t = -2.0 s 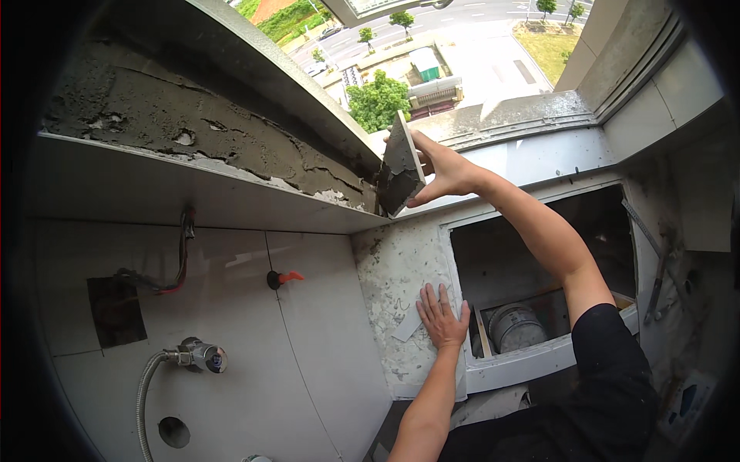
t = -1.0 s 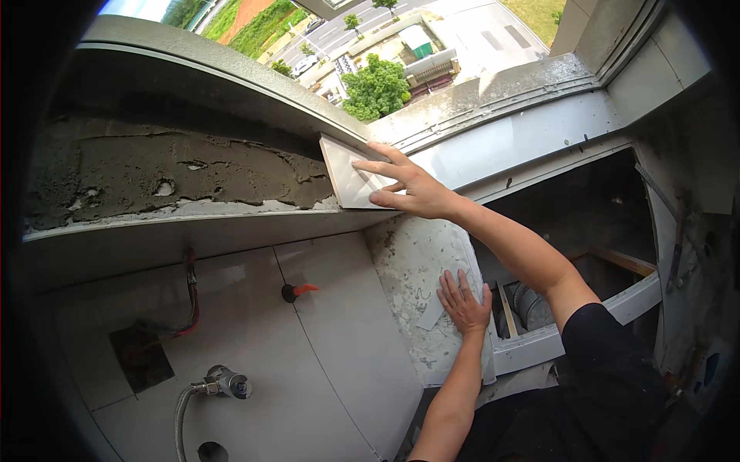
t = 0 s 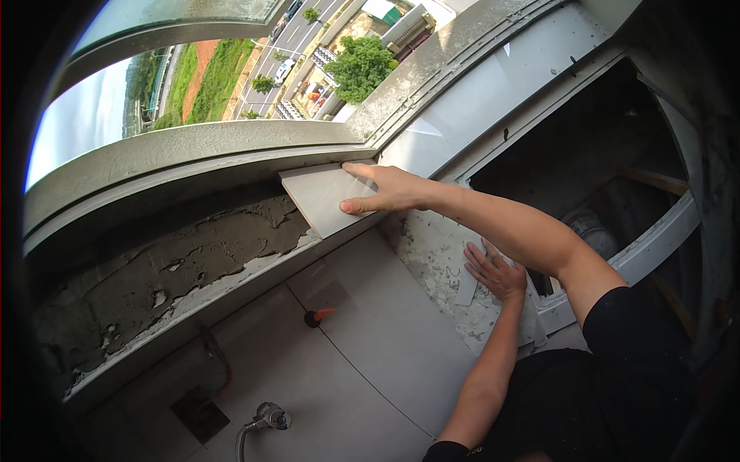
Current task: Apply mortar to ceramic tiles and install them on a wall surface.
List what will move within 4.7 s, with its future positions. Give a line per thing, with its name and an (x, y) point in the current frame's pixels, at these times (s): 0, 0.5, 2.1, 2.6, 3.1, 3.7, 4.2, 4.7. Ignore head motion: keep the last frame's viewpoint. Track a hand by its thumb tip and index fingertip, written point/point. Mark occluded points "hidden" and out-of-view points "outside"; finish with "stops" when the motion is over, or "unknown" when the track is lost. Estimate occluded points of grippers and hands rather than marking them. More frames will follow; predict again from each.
right hand: (344, 208)/(348, 165) (338, 209)/(348, 164) (352, 132)/(376, 157) (354, 131)/(376, 158) (350, 131)/(375, 153) (363, 117)/(384, 139) (369, 161)/(372, 158) (362, 159)/(365, 162)

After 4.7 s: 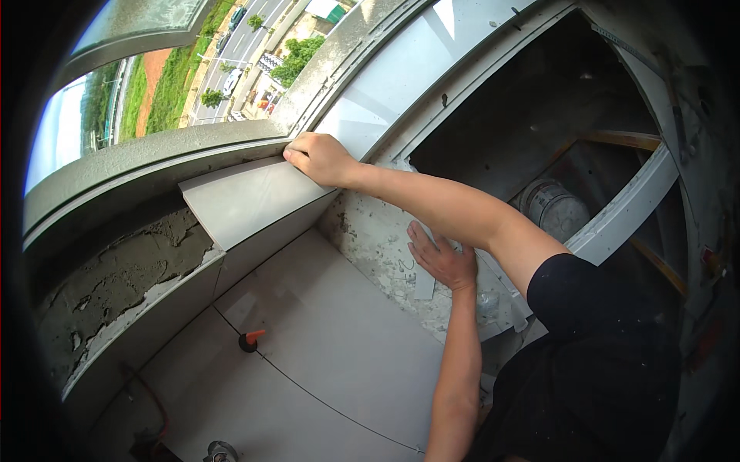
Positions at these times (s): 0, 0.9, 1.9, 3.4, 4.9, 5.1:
left hand: (465, 228)/(431, 220) (446, 233)/(417, 227) (251, 235)/(242, 206) (235, 245)/(221, 205) (213, 234)/(198, 206) (197, 239)/(183, 214)
right hand: (285, 157)/(291, 160) (280, 166)/(282, 156) (279, 120)/(297, 143) (263, 115)/(283, 144) (366, 157)/(376, 190) (415, 144)/(417, 177)

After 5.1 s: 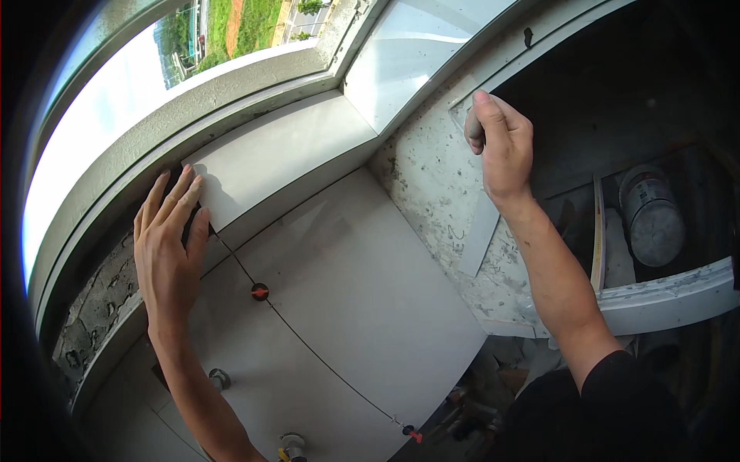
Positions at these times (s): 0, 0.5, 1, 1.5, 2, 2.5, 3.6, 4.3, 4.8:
left hand: (205, 207)/(196, 179) (227, 224)/(211, 176) (182, 189)/(179, 175) (198, 190)/(185, 175) (235, 216)/(216, 179) (565, 253)/(557, 227) (572, 367)/(571, 357) (572, 357)/(575, 345) (610, 216)/(582, 169)
right hand: (482, 94)/(482, 139) (523, 148)/(521, 185) (572, 210)/(579, 235) (587, 217)/(592, 237) (636, 234)/(636, 251) (653, 269)/(655, 269) (616, 397)/(617, 390) (637, 399)/(635, 395) (664, 402)/(662, 398)

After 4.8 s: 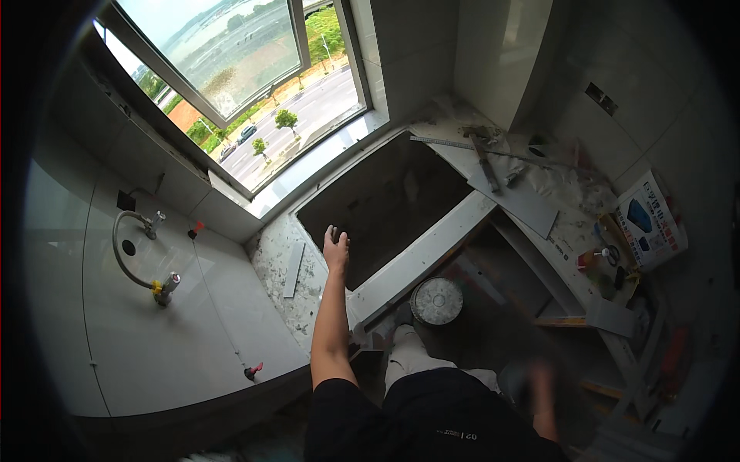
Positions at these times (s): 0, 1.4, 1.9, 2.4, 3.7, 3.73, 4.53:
left hand: (349, 232)/(336, 225) (382, 165)/(365, 162) (373, 151)/(370, 148) (415, 231)/(411, 228) (496, 351)/(492, 346) (492, 348)/(488, 343) (398, 337)/(397, 336)
right hand: (536, 363)/(531, 366) (478, 350)/(477, 354) (470, 358)/(469, 361) (458, 338)/(458, 339) (517, 403)/(510, 403) (520, 401)/(515, 401) (478, 362)/(475, 364)

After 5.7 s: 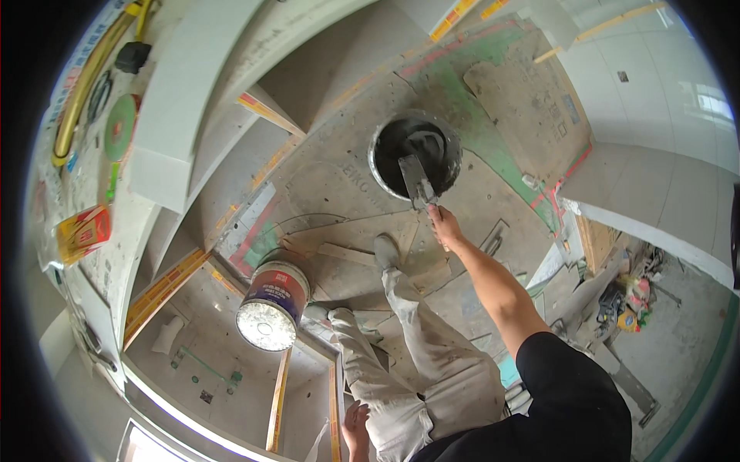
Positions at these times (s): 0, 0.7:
mortar trowel: (420, 188) (436, 190)
right hand: (428, 207)/(427, 221) (430, 224)/(436, 214)

